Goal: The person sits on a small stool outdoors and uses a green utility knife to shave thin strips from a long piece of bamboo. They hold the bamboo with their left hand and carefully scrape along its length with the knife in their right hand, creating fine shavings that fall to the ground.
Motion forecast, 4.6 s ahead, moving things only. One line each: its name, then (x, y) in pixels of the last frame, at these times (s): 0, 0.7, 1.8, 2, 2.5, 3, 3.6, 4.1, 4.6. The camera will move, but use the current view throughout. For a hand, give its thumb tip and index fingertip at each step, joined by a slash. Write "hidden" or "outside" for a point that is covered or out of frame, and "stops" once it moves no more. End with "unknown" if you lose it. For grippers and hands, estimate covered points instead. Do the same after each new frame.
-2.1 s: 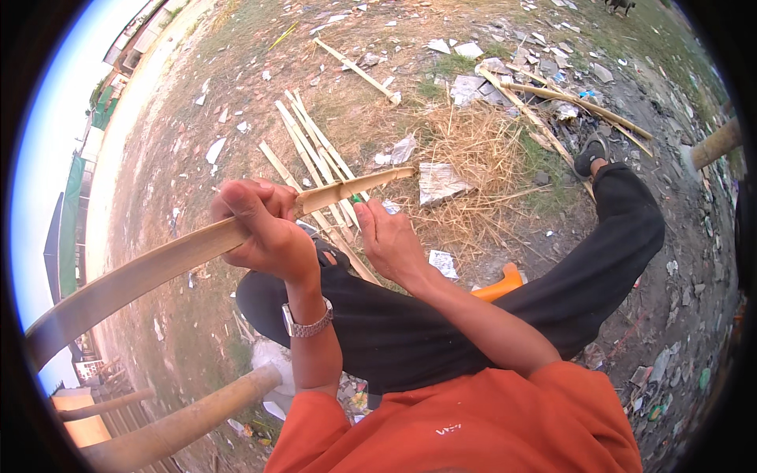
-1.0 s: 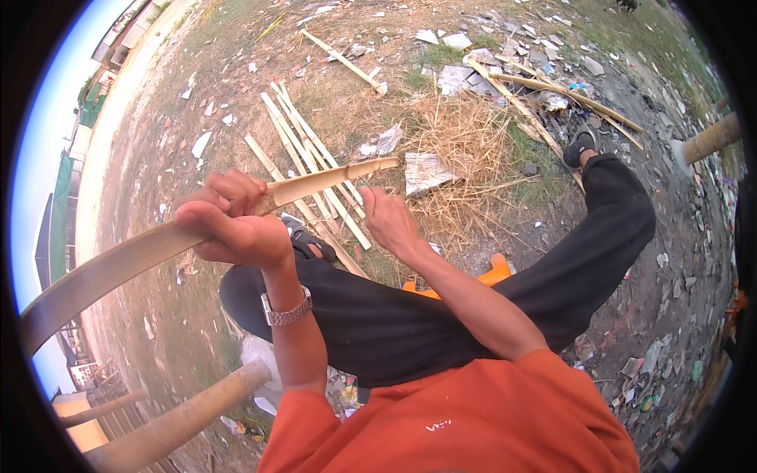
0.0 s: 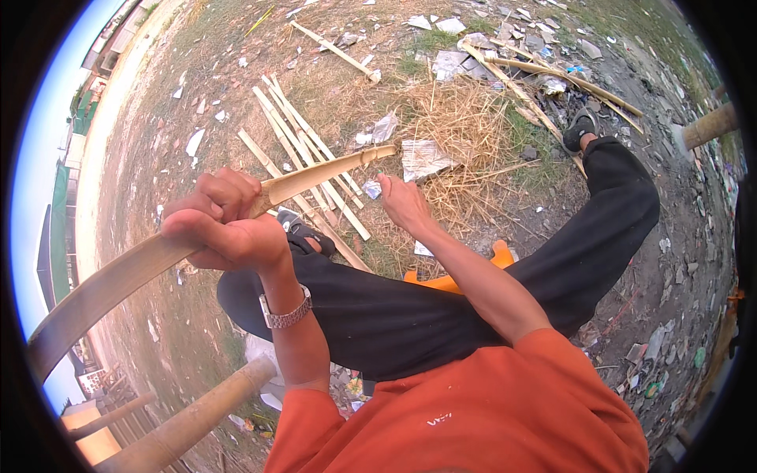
long split bamboo strip: (273, 192) (283, 183) (256, 180) (259, 177) (268, 192) (251, 189) (258, 191) stops
green utility knife: (376, 176) (376, 172) (347, 169) (311, 174) (325, 182) (393, 164) (302, 182) (333, 171) (297, 190)
left hand: (161, 222)/(209, 213) (159, 261)/(216, 212) (139, 242)/(193, 212) (140, 242)/(195, 203) (153, 251)/(209, 213) (142, 225)/(194, 208) (148, 231)/(201, 208) (144, 228)/(199, 208) (148, 234)/(203, 211)
right hand: (381, 173)/(388, 189) (380, 173)/(386, 190) (356, 174)/(363, 193) (321, 184)/(331, 200) (324, 191)/(341, 197) (397, 174)/(398, 194) (309, 194)/(324, 209) (341, 178)/(353, 201) (298, 201)/(319, 210)

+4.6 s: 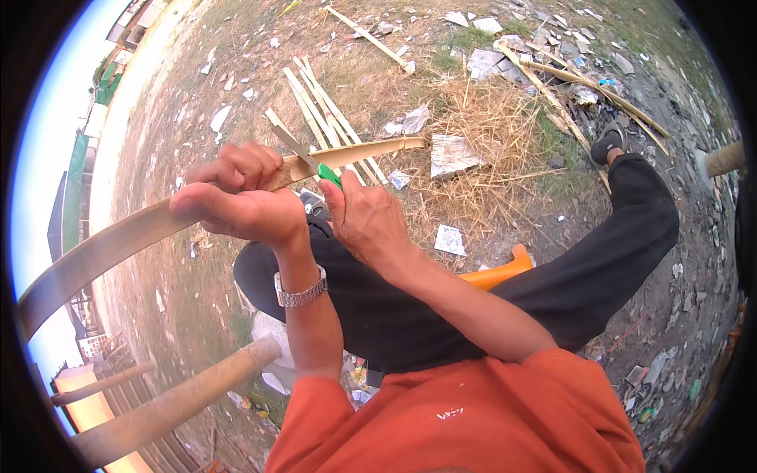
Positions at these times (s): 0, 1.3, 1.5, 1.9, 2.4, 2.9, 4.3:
green utility knife: (326, 174) (350, 167) (356, 166) (354, 167) (347, 168) (370, 165) (431, 174)
left hand: (172, 203)/(232, 185) (168, 198)/(230, 189) (169, 196)/(229, 186) (170, 201)/(233, 190) (166, 200)/(226, 190) (159, 196)/(218, 190) (167, 207)/(226, 191)
right hand: (328, 185)/(347, 196) (353, 179)/(367, 195) (359, 178)/(373, 195) (353, 175)/(367, 196) (348, 180)/(365, 192) (376, 173)/(382, 193) (429, 171)/(435, 195)

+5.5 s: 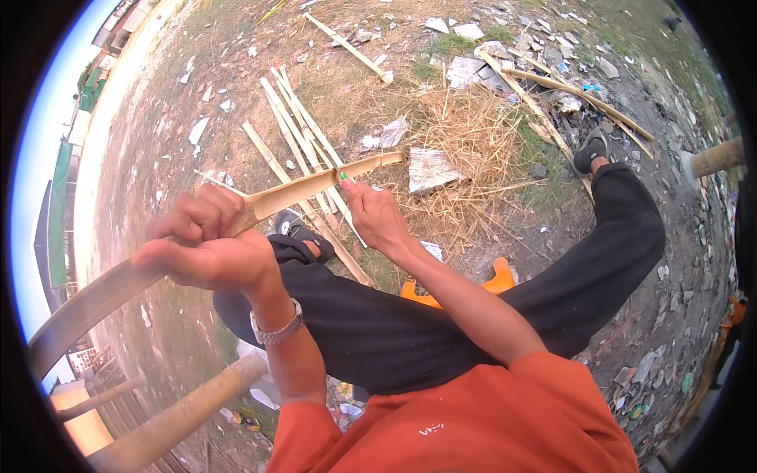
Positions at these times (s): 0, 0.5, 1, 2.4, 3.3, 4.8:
long split bamboo strip: (260, 205) (254, 204) (258, 206) (248, 197) (250, 198) (226, 159)
green utility knife: (342, 177) (412, 191) (356, 177) (393, 175) (363, 169) (383, 157)
left hand: (131, 263)/(191, 241) (135, 266)/(193, 240) (132, 267)/(191, 244) (122, 259)/(180, 233) (121, 265)/(178, 234) (106, 179)/(159, 173)
right hand: (351, 183)/(361, 203) (415, 194)/(420, 215) (364, 179)/(368, 198) (391, 174)/(392, 198) (367, 168)/(374, 192) (379, 161)/(394, 176)

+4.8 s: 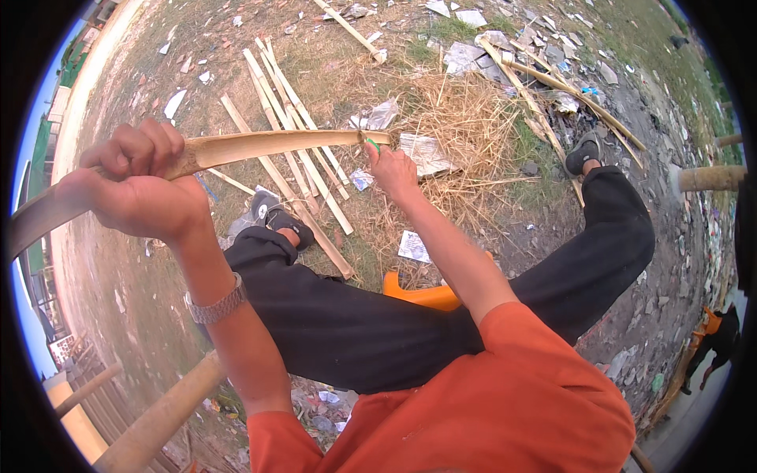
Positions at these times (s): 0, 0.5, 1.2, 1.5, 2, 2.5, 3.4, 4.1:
long split bamboo strip: (203, 153) (193, 169) (226, 169) (237, 180) (250, 189) (243, 193) (250, 181) (229, 180)
green utility knife: (373, 143) (471, 101) (333, 166) (329, 173) (342, 167) (337, 163) (392, 171) (461, 149)
left hand: (58, 191)/(121, 173) (64, 211)/(120, 193) (65, 269)/(135, 210) (80, 292)/(145, 220) (86, 301)/(158, 229) (87, 298)/(154, 226) (84, 293)/(153, 223) (75, 257)/(144, 207)
right hand: (368, 148)/(382, 164) (468, 108)/(481, 115) (331, 176)/(344, 196) (330, 186)/(346, 202) (347, 184)/(360, 201) (356, 175)/(368, 196) (384, 167)/(389, 186) (432, 141)/(446, 150)

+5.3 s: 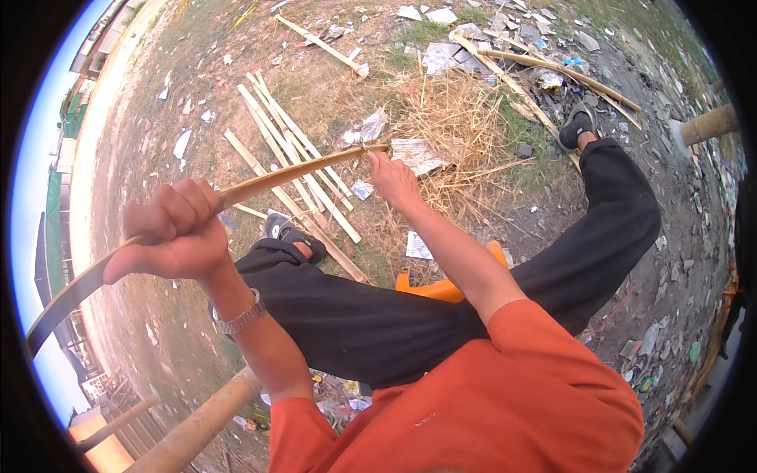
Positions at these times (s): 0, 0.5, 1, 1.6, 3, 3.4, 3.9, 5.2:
green utility knife: (368, 153) (400, 122) (288, 202) (373, 181) (341, 179) (357, 172) (351, 166) (415, 178)
left hand: (107, 278)/(163, 231) (111, 275)/(161, 226) (117, 289)/(171, 229) (129, 289)/(184, 231) (124, 290)/(182, 230) (124, 295)/(181, 233) (114, 282)/(171, 228) (115, 276)/(170, 229)
right hand: (371, 154)/(380, 165) (395, 128)/(407, 136) (292, 214)/(310, 215) (380, 191)/(388, 201) (346, 190)/(360, 194) (361, 179)/(373, 184) (351, 173)/(361, 178) (412, 179)/(422, 183)

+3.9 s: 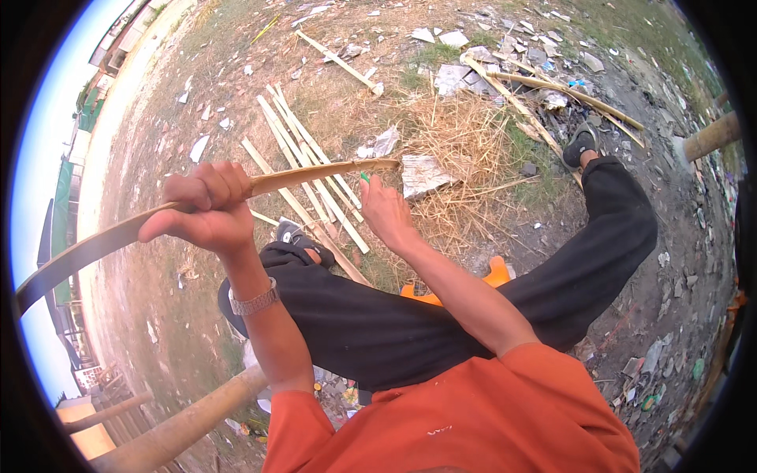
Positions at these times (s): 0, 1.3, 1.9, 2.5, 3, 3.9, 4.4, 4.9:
long split bamboo strip: (263, 184) (258, 188) (245, 184) (253, 187) (257, 186) (263, 184) (261, 188) (262, 191)
green utility knife: (364, 177) (424, 194) (355, 175) (363, 174) (406, 189) (393, 173) (370, 167) (305, 193)
left hand: (140, 246)/(200, 208) (141, 241)/(198, 210) (130, 216)/(187, 204) (136, 219)/(196, 209) (140, 222)/(200, 207) (145, 230)/(206, 204) (145, 263)/(203, 210) (148, 273)/(204, 217)
right hand: (364, 183)/(373, 189) (421, 194)/(430, 199) (357, 182)/(367, 186) (361, 181)/(369, 181) (404, 196)/(411, 202) (391, 178)/(398, 179) (369, 177)/(377, 179) (317, 205)/(328, 219)

